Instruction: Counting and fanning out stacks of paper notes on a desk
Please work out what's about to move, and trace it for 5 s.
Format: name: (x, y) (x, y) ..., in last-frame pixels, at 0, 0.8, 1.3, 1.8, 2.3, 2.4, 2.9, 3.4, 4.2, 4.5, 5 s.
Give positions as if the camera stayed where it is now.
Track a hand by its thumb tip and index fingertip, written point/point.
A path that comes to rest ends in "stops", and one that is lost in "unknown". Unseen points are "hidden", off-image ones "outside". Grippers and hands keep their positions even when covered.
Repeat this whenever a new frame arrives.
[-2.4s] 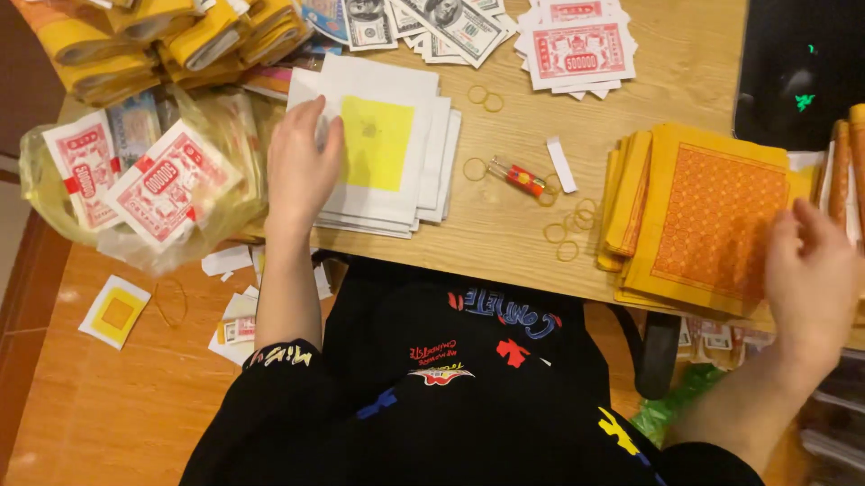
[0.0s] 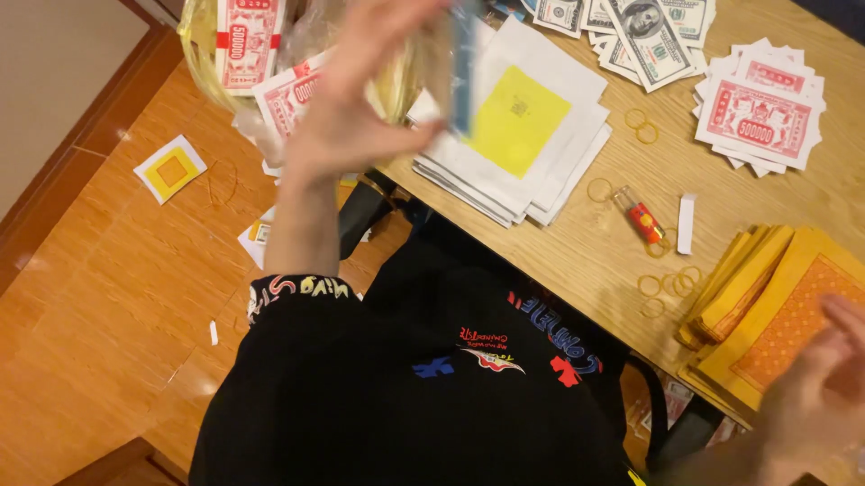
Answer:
stack of blue paper notes: (462, 68) (273, 92) (432, 82) (564, 199) (669, 286) (683, 289) (657, 301) (642, 281) (662, 283) (660, 252) (710, 273)
clear plastic wrapper: (462, 68) (272, 92) (429, 81) (563, 198) (678, 287) (693, 290) (668, 303) (653, 283) (676, 286) (672, 255) (725, 277)
left hand: (457, 117)/(445, 19) (259, 146)/(236, 25) (410, 106)/(406, 66) (525, 198)/(537, 170) (604, 283)/(627, 268) (609, 272)/(621, 252) (641, 299)/(678, 276) (655, 279)/(691, 243) (648, 285)/(667, 277) (636, 251)/(618, 225) (672, 242)/(691, 250)

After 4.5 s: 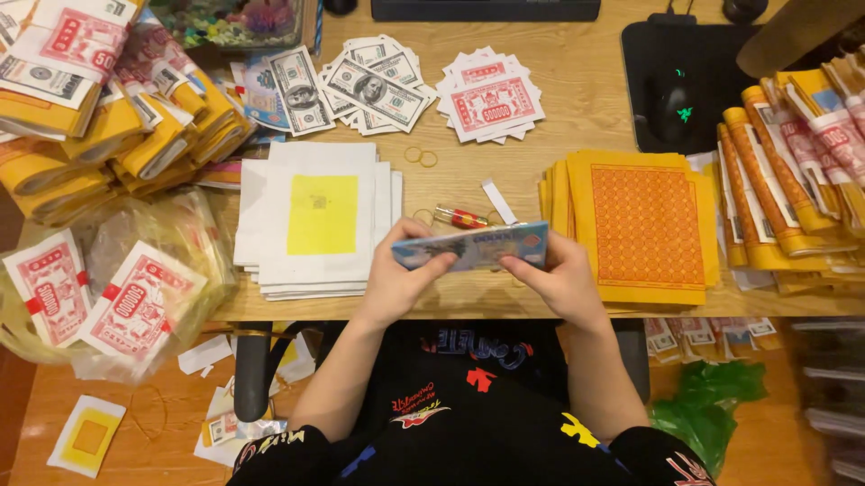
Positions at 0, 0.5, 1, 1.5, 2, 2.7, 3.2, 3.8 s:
stack of blue paper notes: (470, 248) (508, 241) (492, 253) (528, 234) (515, 244) (481, 223) (338, 236) (393, 234)
clear plastic wrapper: (470, 248) (510, 247) (490, 261) (496, 245) (484, 254) (524, 222) (620, 382) (524, 387)
left hand: (450, 260)/(426, 250) (454, 243)/(475, 238) (420, 234)/(424, 235) (412, 236)/(428, 221) (432, 258)/(433, 240) (415, 230)/(410, 222) (297, 198)/(313, 187) (387, 220)/(398, 182)
right hand: (499, 263)/(508, 243) (524, 232)/(534, 227) (534, 250)/(546, 251) (546, 240)/(569, 236) (535, 246)/(555, 233) (593, 222)/(601, 226) (653, 360)/(638, 351) (434, 244)/(427, 228)

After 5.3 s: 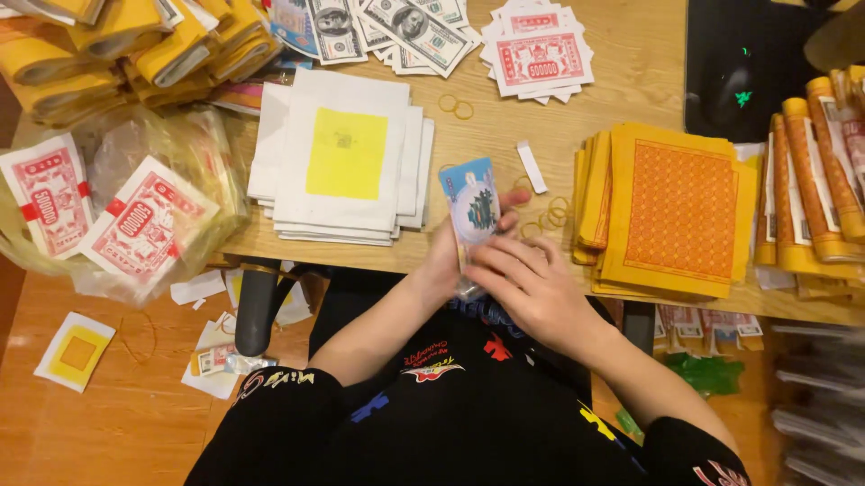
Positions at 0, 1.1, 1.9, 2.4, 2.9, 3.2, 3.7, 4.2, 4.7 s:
stack of blue paper notes: (473, 216) (459, 202) (427, 180) (448, 188) (446, 185) (442, 192) (443, 186) (434, 189) (433, 182)
red lighter: (472, 288) hidden (442, 194) (456, 213) stops
left hand: (469, 193)/(523, 194) (421, 168)/(477, 139) (419, 165)/(444, 123) (411, 186)/(462, 138) (438, 185)/(461, 157) (448, 178)/(463, 161) (472, 175)/(487, 187) (460, 165)/(475, 174) (409, 186)/(420, 189)
right hand: (487, 284)/(471, 268) (462, 241)/(453, 225) (437, 215)/(443, 189) (450, 233)/(456, 209) (448, 228)/(456, 205) (454, 232)/(450, 210) (452, 229)/(441, 223) (449, 228)/(439, 216) (445, 223)/(444, 202)

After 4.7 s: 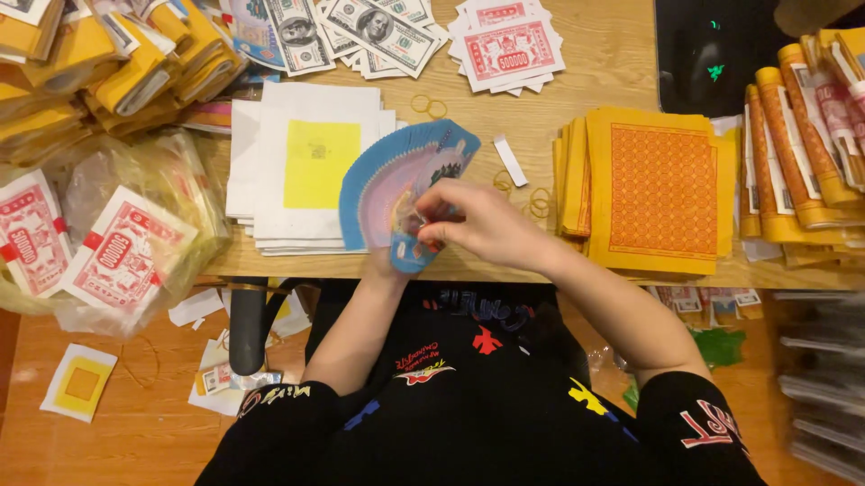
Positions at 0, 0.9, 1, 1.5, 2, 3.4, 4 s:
stack of blue paper notes: (406, 189) (402, 187) (402, 186) (390, 186) (400, 187) (388, 188) (378, 187)
red lighter: (416, 224) (411, 221) (410, 221) (407, 219) hidden (401, 207) hidden
left hand: (384, 194)/(395, 196) (376, 204)/(385, 200) (374, 202)/(383, 199) (373, 204)/(381, 198) (371, 201)/(378, 191) (359, 204)/(362, 186) (354, 203)/(357, 181)
right hand: (417, 232)/(415, 210) (416, 227)/(414, 222) (421, 220)/(420, 213) (412, 230)/(415, 218) (409, 226)/(410, 226) (409, 217)/(413, 208) (402, 217)/(402, 213)

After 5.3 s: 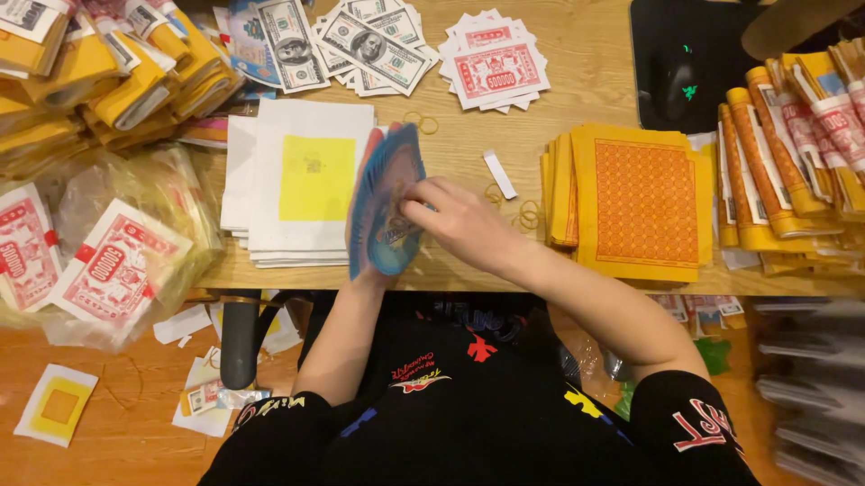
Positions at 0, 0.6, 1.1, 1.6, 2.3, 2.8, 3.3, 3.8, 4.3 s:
stack of blue paper notes: (387, 200) (399, 197) (379, 202) (369, 201) (389, 202) (387, 208) (422, 215) (433, 199) (439, 165)
red lighter: hidden hidden hidden hidden (398, 227) hidden hidden hidden (431, 229)
left hand: (378, 181)/(375, 144) (382, 172)/(398, 176) (380, 164)/(403, 145) (376, 167)/(396, 148) (394, 184)/(408, 161) (394, 188)/(404, 161) (410, 201)/(408, 198) (388, 183)/(408, 199) (421, 211)/(420, 201)
right hand: (412, 211)/(408, 214) (401, 210)/(402, 211) (400, 224)/(403, 226) (398, 222)/(394, 223) (398, 240)/(407, 227) (406, 247)/(408, 238) (412, 263)/(416, 244) (407, 247)/(419, 225) (429, 216)/(438, 198)

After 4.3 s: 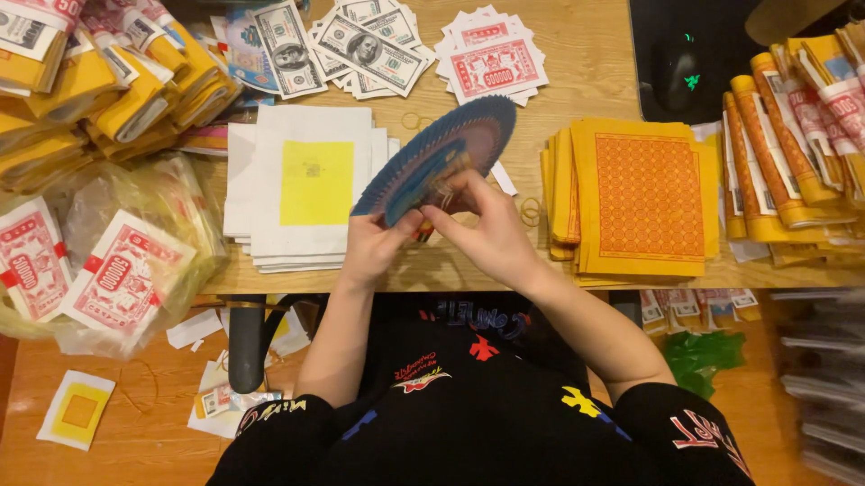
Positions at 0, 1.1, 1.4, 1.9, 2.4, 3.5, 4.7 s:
stack of blue paper notes: (435, 162) (438, 204) (444, 194) (447, 215) (463, 176) (449, 221) (439, 187)
red lighter: (427, 227) hidden hidden (465, 154) (465, 154) (465, 154) (481, 134)
left hand: (420, 208)/(418, 199) (412, 212)/(411, 190) (424, 198)/(420, 176) (424, 211)/(432, 192) (407, 186)/(403, 134) (435, 207)/(432, 192) (459, 228)/(457, 220)
right hand: (426, 213)/(435, 195) (447, 224)/(446, 162) (446, 187)/(464, 168) (471, 219)/(471, 189) (485, 170)/(504, 149) (470, 219)/(475, 172) (481, 151)/(482, 125)

